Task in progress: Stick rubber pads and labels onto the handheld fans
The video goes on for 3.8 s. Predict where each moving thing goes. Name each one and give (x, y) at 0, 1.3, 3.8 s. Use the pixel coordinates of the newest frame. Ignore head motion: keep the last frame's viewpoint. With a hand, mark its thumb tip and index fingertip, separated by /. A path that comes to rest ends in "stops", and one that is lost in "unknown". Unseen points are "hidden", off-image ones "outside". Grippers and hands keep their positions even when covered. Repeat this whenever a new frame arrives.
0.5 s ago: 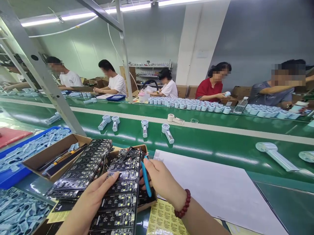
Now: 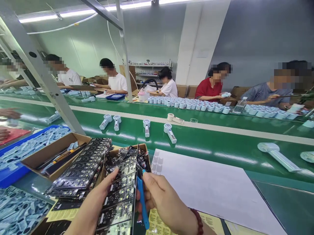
blue-handled cutters: (141, 195) (149, 188) hidden
right hand: (141, 170)/(137, 193) (147, 160)/(140, 181) unknown

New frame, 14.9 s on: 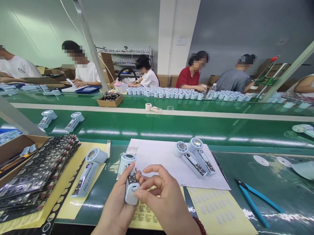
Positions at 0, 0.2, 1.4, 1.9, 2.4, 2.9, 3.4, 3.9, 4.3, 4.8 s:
light blue handheld fan: (129, 178) (130, 178) (146, 183) (150, 183) (157, 193) (153, 190) (152, 170) (147, 159) (136, 124) (140, 122)
light blue handheld fan: (75, 121) (75, 121) (75, 121) (75, 121) (75, 121) (75, 121) (75, 121) (75, 121) (75, 121) (101, 117)
small grey rubber pad: (133, 191) (134, 192) (139, 200) (137, 213) hidden hidden hidden hidden hidden hidden
left hand: (135, 167)/(133, 171) (135, 166)/(134, 170) (141, 174)/(148, 171) (145, 179)/(146, 174) (162, 199)/(157, 184) (161, 197)/(157, 185) (144, 161)/(149, 160) (144, 158)/(148, 155) (138, 125)/(138, 125) (115, 111)/(111, 110)
right hand: (136, 197)/(141, 176) (137, 196)/(141, 175) (136, 198)/(155, 158) (169, 200)/(171, 178) (182, 194)/(180, 198) (180, 194)/(179, 197) (152, 191)/(154, 194) (154, 169)/(154, 174) (145, 159)/(145, 146) (138, 151)/(133, 144)

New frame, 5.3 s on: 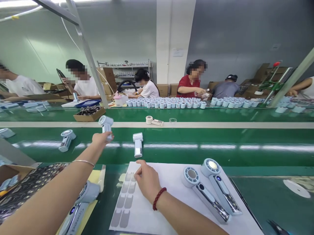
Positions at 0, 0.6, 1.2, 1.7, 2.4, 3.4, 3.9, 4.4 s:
light blue handheld fan: (106, 127) (140, 225) outside outside outside outside outside outside
left hand: (112, 122)/(113, 123) (142, 199)/(147, 194) (143, 215)/(141, 223) (144, 220)/(141, 227) outside/(157, 232) outside/(160, 232) outside outside
right hand: (138, 177)/(134, 164) outside/(171, 208) outside/(150, 233) outside/(153, 224) outside outside outside outside

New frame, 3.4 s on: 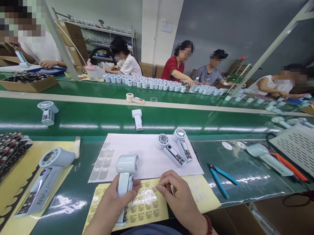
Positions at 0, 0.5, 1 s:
left hand: (138, 188)/(133, 178) (143, 183)/(137, 180) (143, 184)/(137, 180)

